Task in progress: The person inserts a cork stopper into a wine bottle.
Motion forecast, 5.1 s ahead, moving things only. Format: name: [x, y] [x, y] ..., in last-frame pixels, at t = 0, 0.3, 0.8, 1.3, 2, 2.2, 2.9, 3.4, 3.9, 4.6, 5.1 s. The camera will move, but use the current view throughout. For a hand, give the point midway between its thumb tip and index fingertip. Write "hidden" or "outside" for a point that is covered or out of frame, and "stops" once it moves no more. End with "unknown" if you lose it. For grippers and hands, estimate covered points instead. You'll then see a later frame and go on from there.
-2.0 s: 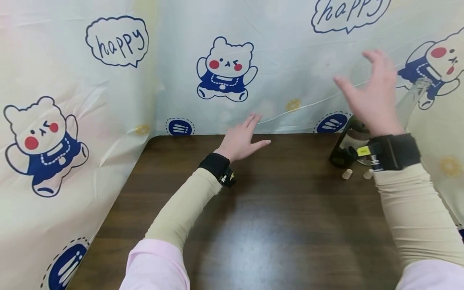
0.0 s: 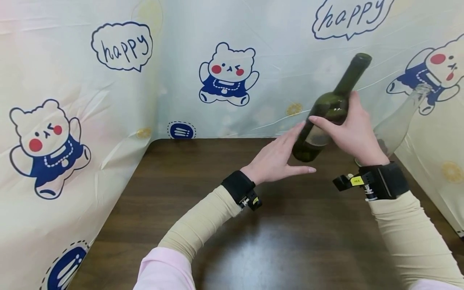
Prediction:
green wine bottle: [328, 113] [312, 114] [279, 132] [271, 150] [264, 155] stops
cork stopper: [347, 177] [347, 177] [347, 177] [347, 177] [347, 177] [347, 177] [347, 177] hidden hidden [332, 162] [313, 133]
left hand: [303, 145] [296, 136] [274, 136] [265, 154] [261, 160] stops
right hand: [322, 103] [299, 109] [271, 121] [262, 141] [256, 148] [256, 149] [330, 158] [339, 176] [341, 178] [324, 160] [303, 134]

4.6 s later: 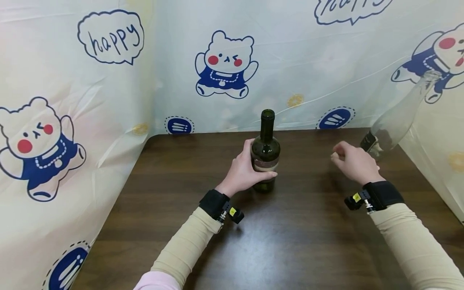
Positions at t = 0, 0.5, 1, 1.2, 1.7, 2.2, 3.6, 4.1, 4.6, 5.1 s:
cork stopper: [335, 155] [316, 127] [289, 99] [277, 94] [272, 100] [269, 104] stops
right hand: [327, 154] [305, 128] [278, 100] [265, 95] [260, 100] [258, 100] [254, 110] [264, 130] [261, 154] [259, 155]

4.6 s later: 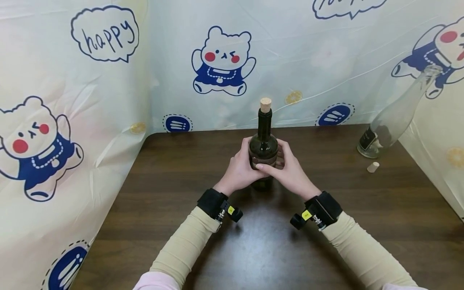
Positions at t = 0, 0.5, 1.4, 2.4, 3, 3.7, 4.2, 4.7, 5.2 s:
green wine bottle: [263, 150] [263, 150] [175, 126] [145, 136] stops
clear glass bottle: [394, 117] [394, 117] [394, 117] [394, 117] [394, 116] [394, 115] [360, 108] [303, 129] [274, 158]
cork stopper: [265, 104] [266, 104] [152, 80] [114, 95] stops
left hand: [258, 153] [257, 153] [172, 129] [139, 139] [138, 140] [164, 136] [219, 144] [262, 157] [271, 164]
right hand: [259, 152] [257, 153] [303, 154] [422, 89] [394, 98] [388, 105] [356, 99] [292, 123] [260, 160]

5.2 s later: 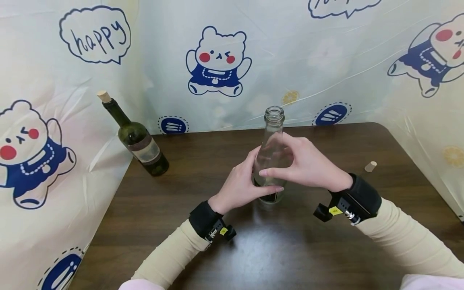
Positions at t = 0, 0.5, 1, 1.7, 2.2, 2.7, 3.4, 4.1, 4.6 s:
clear glass bottle: [270, 161] [271, 169] stops
cork stopper: [370, 167] [370, 167] [370, 167] [370, 167] [370, 167] [357, 148] [338, 120] [299, 101] [286, 111]
left hand: [267, 166] [268, 175] stops
right hand: [257, 162] [257, 169] [265, 173] [350, 145] [370, 161] [362, 161] [330, 120] [288, 103] [274, 112]

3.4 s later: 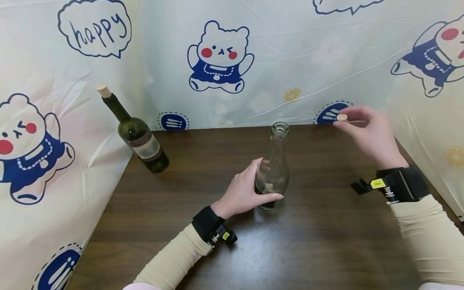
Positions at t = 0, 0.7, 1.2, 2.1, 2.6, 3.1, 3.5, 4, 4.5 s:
cork stopper: [341, 118] [304, 99] [290, 109] [282, 121] stops
right hand: [333, 118] [293, 101] [278, 110] [269, 119] [265, 123] [269, 129] [269, 128] [263, 121] [273, 162]

